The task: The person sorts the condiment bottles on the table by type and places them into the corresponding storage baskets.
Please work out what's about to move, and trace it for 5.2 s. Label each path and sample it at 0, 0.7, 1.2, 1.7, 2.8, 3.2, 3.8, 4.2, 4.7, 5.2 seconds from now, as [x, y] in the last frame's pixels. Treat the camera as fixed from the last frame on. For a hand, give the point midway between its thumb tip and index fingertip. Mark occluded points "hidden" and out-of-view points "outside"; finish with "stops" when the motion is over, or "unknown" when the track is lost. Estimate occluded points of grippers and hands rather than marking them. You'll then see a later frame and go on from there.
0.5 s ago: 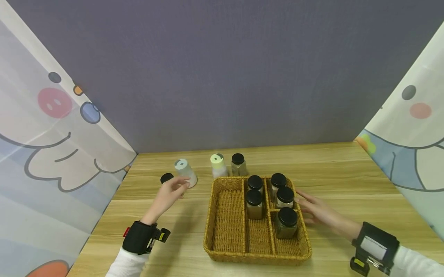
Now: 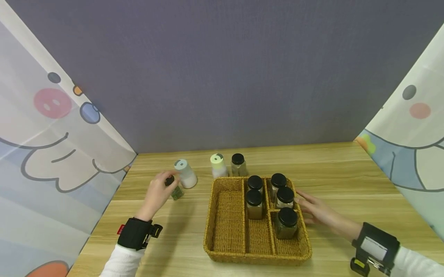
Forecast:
black-lidded jar of green herbs: [174, 189] [174, 187] [174, 187] [174, 187] [173, 186] [177, 181] [193, 179] [206, 179] [224, 180] [245, 188]
left hand: [176, 179] [169, 179] [169, 179] [169, 179] [168, 180] [171, 175] [192, 173] [205, 172] [227, 173] [251, 182]

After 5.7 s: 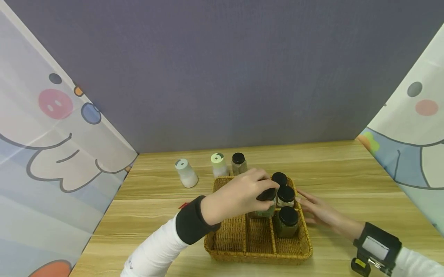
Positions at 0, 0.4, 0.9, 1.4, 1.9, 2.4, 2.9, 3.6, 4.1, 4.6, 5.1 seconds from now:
black-lidded jar of green herbs: [266, 202] [286, 215] [299, 224] [310, 233] [310, 240] [309, 243] hidden hidden hidden hidden [293, 242]
left hand: [278, 199] [300, 213] [312, 226] [322, 237] [322, 244] [318, 248] [315, 247] [309, 248] [309, 248] [309, 251] [308, 255]

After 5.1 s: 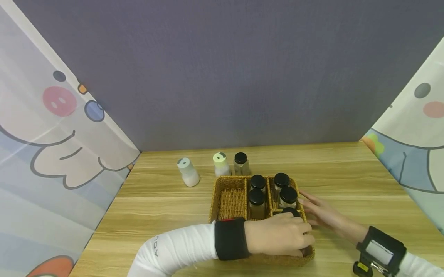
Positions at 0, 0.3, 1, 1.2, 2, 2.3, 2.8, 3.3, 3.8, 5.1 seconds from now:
left hand: [309, 257] [302, 237] [278, 185] [272, 177] [260, 158] [257, 157] [254, 157] [252, 157] [249, 160] [246, 155]

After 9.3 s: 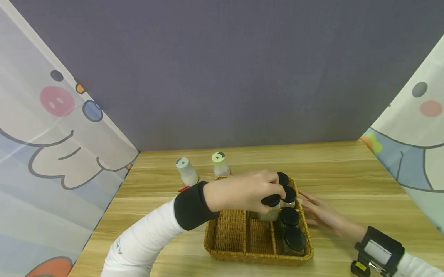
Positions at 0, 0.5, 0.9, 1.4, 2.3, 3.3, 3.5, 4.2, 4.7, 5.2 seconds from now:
black-lidded jar of brown powder: [270, 208] [271, 218] [269, 225] [268, 231] [266, 235] [263, 236] [262, 236] [262, 235] [261, 233] [260, 224]
left hand: [279, 209] [281, 223] [277, 229] [276, 236] [271, 241] [270, 238] [268, 237] [269, 237] [269, 232] [270, 233]

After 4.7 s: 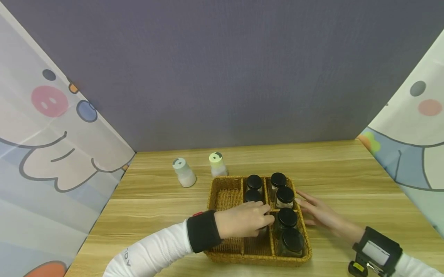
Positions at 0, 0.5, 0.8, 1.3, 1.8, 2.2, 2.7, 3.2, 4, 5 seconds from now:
black-lidded jar of brown powder: [259, 235] [258, 226] stops
left hand: [267, 234] [268, 235] [267, 225] [248, 194] [215, 168] [199, 163] [188, 161] [184, 162] stops

